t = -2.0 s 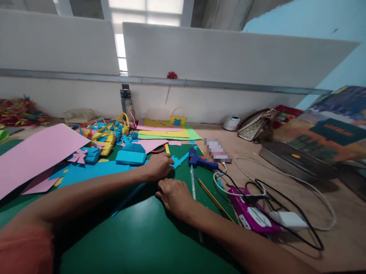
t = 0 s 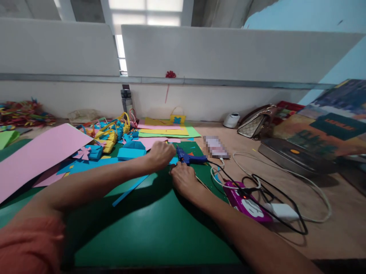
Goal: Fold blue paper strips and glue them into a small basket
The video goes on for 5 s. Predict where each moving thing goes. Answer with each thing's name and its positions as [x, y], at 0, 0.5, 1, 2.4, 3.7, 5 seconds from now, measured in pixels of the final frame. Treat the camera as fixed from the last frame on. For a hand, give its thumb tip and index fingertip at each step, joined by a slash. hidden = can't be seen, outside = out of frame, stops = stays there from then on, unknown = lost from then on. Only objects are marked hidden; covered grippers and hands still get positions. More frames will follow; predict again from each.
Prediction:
long blue paper strip: [137, 184] [141, 179] [156, 175] [181, 163] [184, 151] [164, 152]
small blue paper basket: [132, 154] [132, 154] [132, 154] [132, 154] [137, 153] [145, 203]
right hand: [175, 171]/[173, 172] [171, 180]/[168, 182] [163, 175]/[164, 173] [156, 168]/[149, 177] [161, 160]/[159, 170] [154, 169]/[165, 182]

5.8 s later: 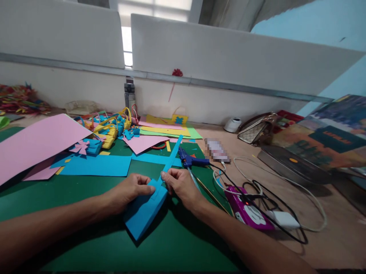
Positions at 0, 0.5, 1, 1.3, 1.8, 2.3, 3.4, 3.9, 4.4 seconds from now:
long blue paper strip: [172, 157] [170, 162] [170, 161] [166, 173] [174, 164] [172, 166] [172, 158] [145, 136] [143, 140]
small blue paper basket: [145, 209] [145, 210] [145, 211] [144, 211] [146, 212] [146, 216] [148, 212] [133, 188] [135, 188]
left hand: [158, 190]/[150, 193] [158, 192]/[151, 194] [158, 194]/[149, 196] [158, 192]/[149, 197] [159, 190]/[146, 198] [159, 193]/[148, 199] [159, 185]/[147, 194] [145, 163]/[134, 171] [146, 164]/[137, 172]
right hand: [160, 171]/[169, 186] [170, 159]/[165, 173] [167, 165]/[162, 166] [167, 166]/[168, 174] [164, 165]/[168, 183] [164, 165]/[169, 184] [166, 162]/[169, 179] [184, 162]/[185, 161] [202, 162]/[200, 161]

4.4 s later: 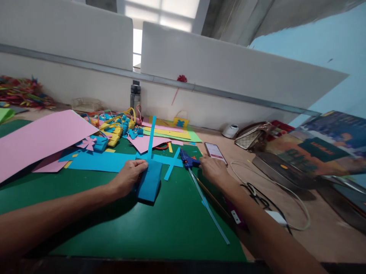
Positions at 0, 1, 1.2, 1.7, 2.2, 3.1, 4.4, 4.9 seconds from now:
long blue paper strip: [152, 140] [150, 140] [151, 142] [149, 140] [156, 138] [144, 138] stops
small blue paper basket: [150, 182] [151, 179] [150, 179] [159, 180] [163, 188] [156, 176] stops
dark blue hot glue gun: [189, 160] [192, 153] [183, 164] [192, 158] [178, 162] [184, 180] [181, 183] [182, 183]
left hand: [153, 163]/[144, 170] [151, 164]/[141, 167] [150, 164]/[142, 167] [156, 167]/[150, 170] [162, 172]/[158, 175] [152, 162]/[150, 167] stops
right hand: [203, 164]/[200, 163] [186, 162]/[184, 158] [179, 175]/[174, 171] [181, 168]/[180, 166] [171, 173]/[163, 166] [180, 190]/[177, 176] [179, 193]/[178, 188] [180, 194]/[179, 194]

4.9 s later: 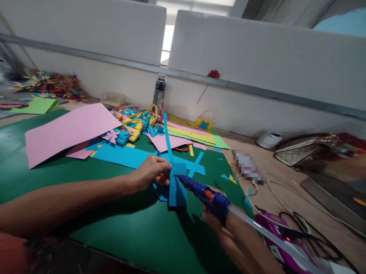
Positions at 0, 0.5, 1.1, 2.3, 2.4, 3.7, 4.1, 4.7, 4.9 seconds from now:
long blue paper strip: [168, 141] [170, 142] [183, 146] [226, 159] [232, 159] [247, 167] [233, 164] [223, 161] [221, 163]
small blue paper basket: [177, 186] [177, 188] [173, 195] [190, 208] [189, 210] [176, 178] [172, 176] stops
dark blue hot glue gun: [207, 197] [207, 184] [207, 173] [223, 174] stops
left hand: [172, 169]/[170, 172] [172, 170]/[169, 173] [174, 175]/[170, 179] [188, 211]/[192, 180] [187, 211]/[189, 180] [179, 191]/[183, 189] [175, 189]/[184, 183] [173, 189]/[186, 182] [174, 193]/[189, 186]

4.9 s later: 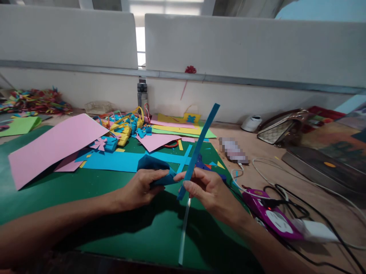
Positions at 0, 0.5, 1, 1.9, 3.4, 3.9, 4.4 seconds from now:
long blue paper strip: [197, 150] [191, 156] [221, 144] [234, 149] [241, 148] [240, 149] [232, 147]
small blue paper basket: [156, 170] [156, 169] [159, 172] [161, 173] stops
right hand: [182, 180]/[175, 180] [178, 183]/[172, 181] [190, 166]/[190, 175] [187, 168]/[190, 177] [185, 172]/[186, 183] [185, 170]/[185, 182] [185, 169]/[187, 180]

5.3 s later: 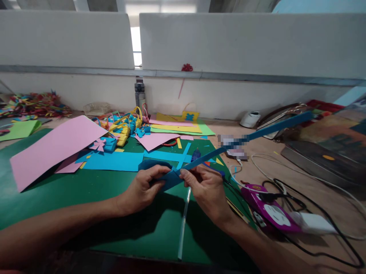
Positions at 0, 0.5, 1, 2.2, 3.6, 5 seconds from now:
long blue paper strip: [234, 145] [231, 144] [229, 143] [214, 139] [202, 137] [176, 231]
small blue paper basket: [162, 174] [164, 184] [168, 187] [167, 192] [166, 198] [164, 199]
left hand: [164, 181]/[172, 174] [176, 180]/[178, 179] [179, 180]/[178, 181] [181, 176]/[173, 180] [179, 174]/[167, 185] [177, 172]/[163, 181]
right hand: [180, 168]/[181, 180] [181, 168]/[181, 178] [181, 169]/[179, 177] [184, 166]/[190, 182] [179, 172]/[184, 181] [184, 182]/[174, 175]

